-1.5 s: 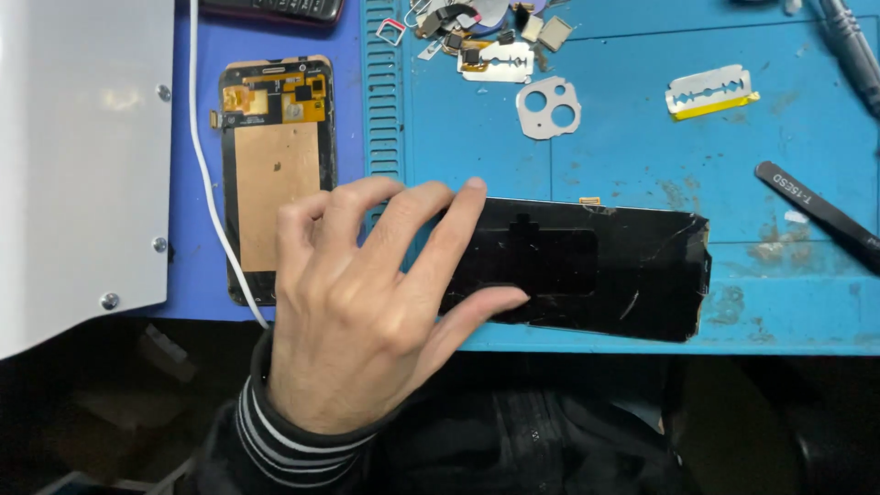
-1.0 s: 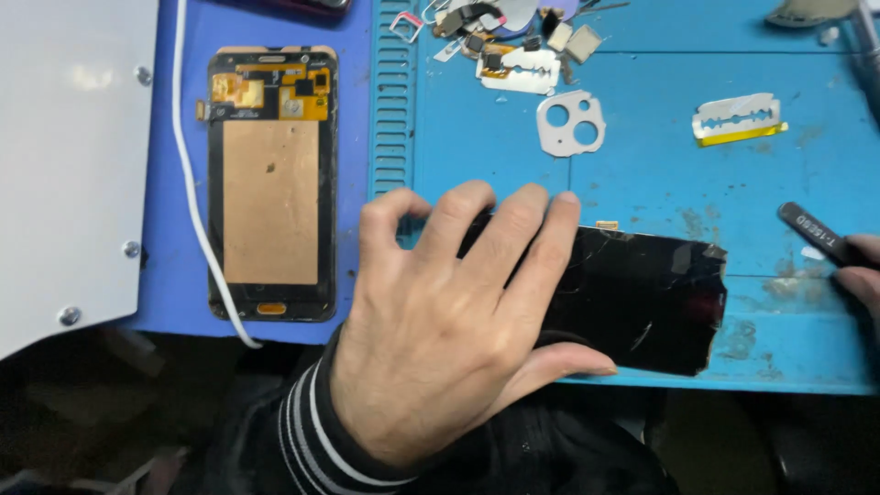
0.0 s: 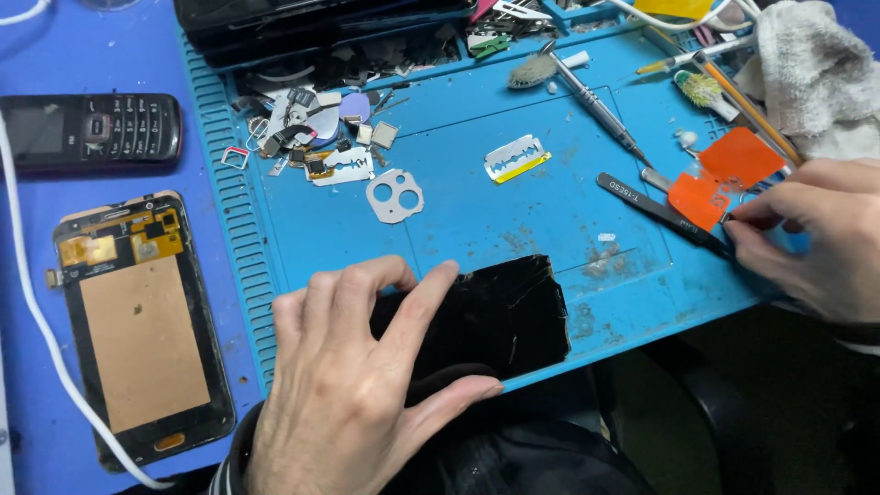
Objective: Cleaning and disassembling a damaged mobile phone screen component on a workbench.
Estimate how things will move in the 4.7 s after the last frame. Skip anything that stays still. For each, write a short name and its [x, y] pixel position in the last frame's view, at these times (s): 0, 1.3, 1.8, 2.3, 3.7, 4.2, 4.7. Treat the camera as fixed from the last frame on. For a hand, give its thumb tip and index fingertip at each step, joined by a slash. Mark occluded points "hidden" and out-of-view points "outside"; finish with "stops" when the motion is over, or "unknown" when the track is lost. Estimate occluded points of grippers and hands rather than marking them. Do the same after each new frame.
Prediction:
cracked black phone screen: [465, 330] [467, 336] [476, 346] [466, 356] [452, 350] [417, 357] [460, 363]
orange plastic cards: [723, 176] [814, 45] outside hidden hidden hidden hidden
metal scalpel: [715, 217] outside [776, 102] [661, 200] hidden hidden [522, 264]
left hand: [498, 383]/[449, 271] [493, 388]/[442, 277] [509, 412]/[449, 281] [494, 399]/[432, 285] [497, 384]/[409, 307] [418, 369]/[406, 305] [498, 405]/[419, 316]
right hand: [753, 242]/[751, 222] [743, 91]/[792, 83] unknown

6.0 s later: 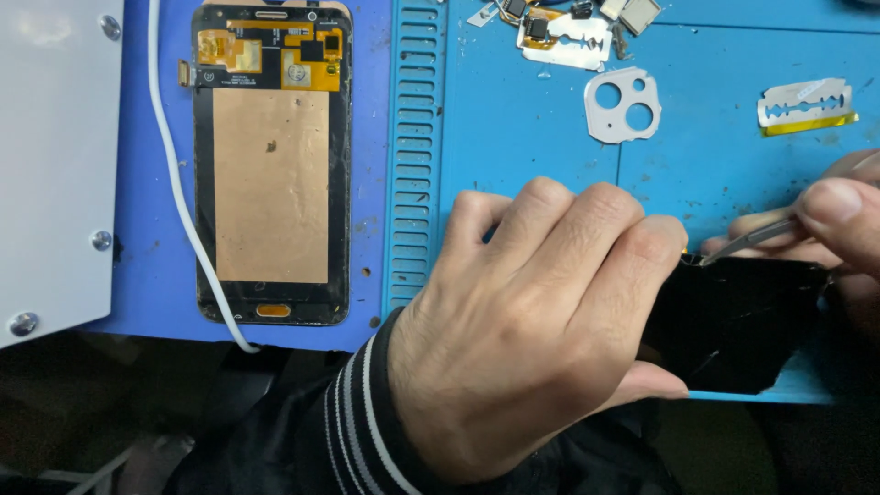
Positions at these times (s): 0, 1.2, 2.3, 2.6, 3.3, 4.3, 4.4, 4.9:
metal scalpel: [797, 223] [808, 216] [812, 204] [804, 197] [817, 203] [818, 200] [818, 201] [814, 190]
left hand: [694, 386]/[669, 237] [681, 395]/[659, 254] [680, 392]/[672, 243] [691, 392]/[667, 242] [683, 397]/[656, 249] stops
right hand: [812, 176]/[750, 229] [832, 176]/[754, 225] [810, 182]/[751, 220] [811, 170]/[750, 178] [808, 190]/[740, 190] [819, 180]/[757, 207] [822, 172]/[772, 203] [789, 186]/[747, 183]

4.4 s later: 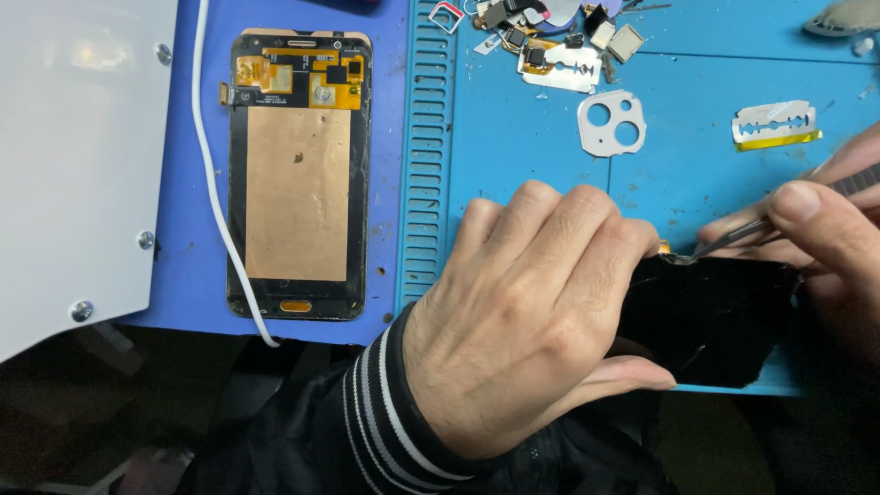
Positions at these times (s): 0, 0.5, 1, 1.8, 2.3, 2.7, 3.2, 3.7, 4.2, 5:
cracked black phone screen: [663, 319] [660, 320] [659, 323] [656, 322] [653, 321] [650, 320] [658, 333] [704, 319] [725, 329] [722, 325]
metal scalpel: [797, 209] [793, 199] [796, 190] [827, 282] [860, 222] [801, 237] [723, 256] [735, 165] [828, 125] [778, 122]
left hand: [683, 376]/[642, 246] [675, 378]/[644, 241] [673, 381]/[648, 245] [677, 376]/[644, 254] [676, 376]/[644, 254] [674, 376]/[641, 256] [672, 377]/[657, 235] [731, 336]/[659, 179] [752, 404]/[731, 125] [733, 390]/[747, 148]
right hand: [800, 182]/[757, 212] [770, 194]/[733, 193] [772, 193]/[749, 185] [774, 256]/[755, 228] [826, 216]/[787, 221] unknown

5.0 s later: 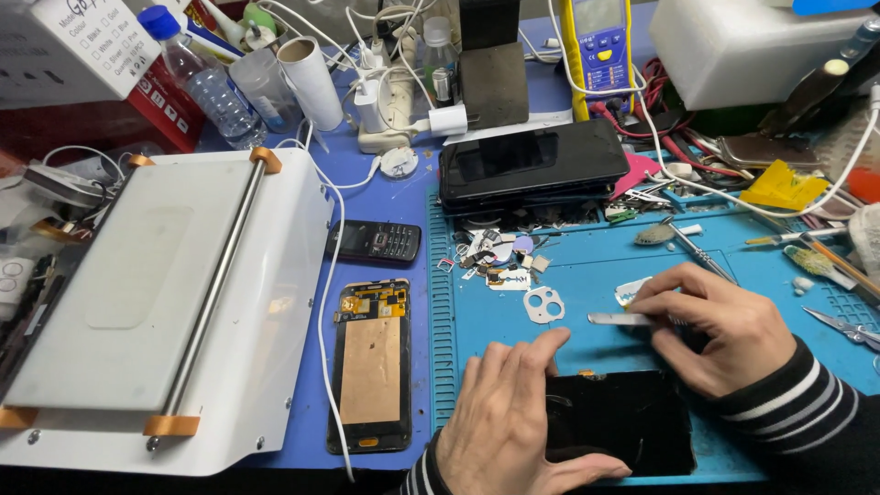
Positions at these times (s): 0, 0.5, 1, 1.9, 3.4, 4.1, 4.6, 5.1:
cracked black phone screen: [598, 424] [618, 439] [625, 444] [650, 371] outside outside outside outside
metal scalpel: [630, 319] [678, 323] [770, 375] [867, 372] [804, 460] [812, 477] stops
left hand: [629, 468]/[564, 336] [622, 470]/[560, 338] [618, 471]/[558, 341] [666, 439]/[662, 379] [683, 471]/[696, 461] unknown
right hand: [657, 341]/[634, 312] [684, 327]/[658, 319] [734, 336]/[715, 314] [746, 375]/[708, 339] [800, 458]/[817, 459] [822, 466]/[808, 456] [813, 474]/[815, 473] [812, 475]/[808, 474]

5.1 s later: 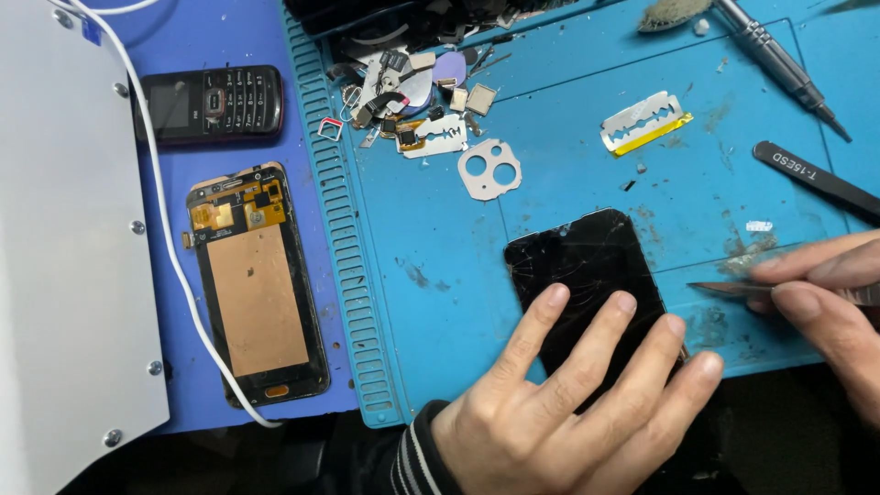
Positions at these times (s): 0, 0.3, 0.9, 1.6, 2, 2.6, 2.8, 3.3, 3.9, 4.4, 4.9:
cracked black phone screen: [612, 357] [617, 358] [627, 372] [568, 256] [587, 201] [555, 200] [544, 207] [558, 239] [581, 291] [603, 366] [636, 374]
metal scalpel: [797, 293] [806, 291] [822, 262] [664, 198] [820, 74] [668, 100] [654, 101] [680, 137] outside outside [861, 142]
left hand: [679, 381]/[704, 357] [647, 351]/[661, 322] [679, 363]/[690, 328] [596, 323]/[622, 318] [692, 491]/[479, 114] [652, 299]/[645, 271] [632, 284]/[639, 253] [645, 299]/[651, 286] [643, 334]/[669, 282] [628, 343]/[655, 264] [649, 342]/[666, 236]
right hand: [799, 288]/[794, 287] [802, 289]/[786, 272] [820, 254]/[805, 258] [637, 259]/[628, 244] [728, 149]/[712, 149] [633, 180]/[621, 163] [627, 179]/[612, 172] [651, 201]/[616, 202] outside [820, 128]/[841, 99] [854, 127]/[837, 87]

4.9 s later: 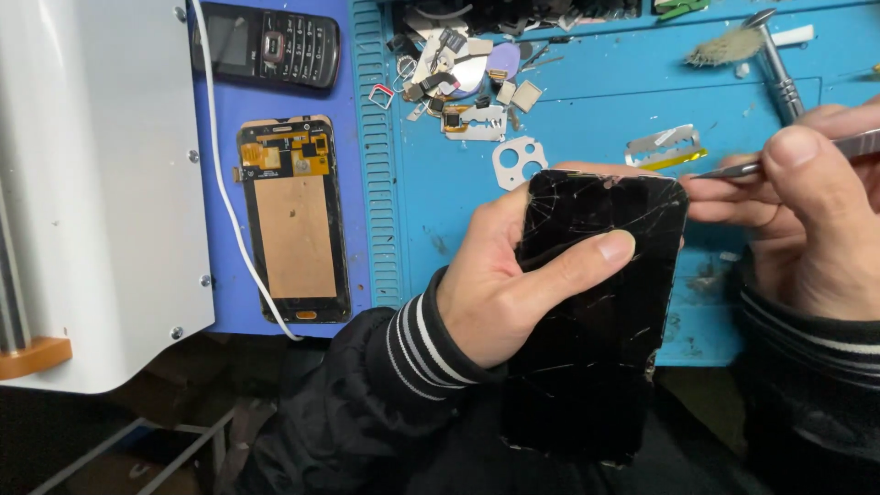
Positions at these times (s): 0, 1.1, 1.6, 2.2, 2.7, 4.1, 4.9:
cracked black phone screen: [591, 316] [580, 306] [580, 317] [575, 322] [570, 327] [575, 315] [539, 258]
metal scalpel: [797, 157] [800, 162] [793, 161] [790, 156] [786, 161] [780, 128] [792, 286]
left hand: [613, 250]/[643, 187] [608, 252]/[639, 190] [604, 254]/[639, 198] [599, 249]/[629, 195] [597, 251]/[630, 204] [600, 240]/[622, 197] [521, 172]/[528, 111]
right hand: [794, 143]/[797, 112] [771, 154]/[803, 119] [759, 155]/[777, 146] [751, 156]/[760, 154] [738, 164]/[759, 153] [728, 151]/[755, 116] [687, 240]/[720, 244]

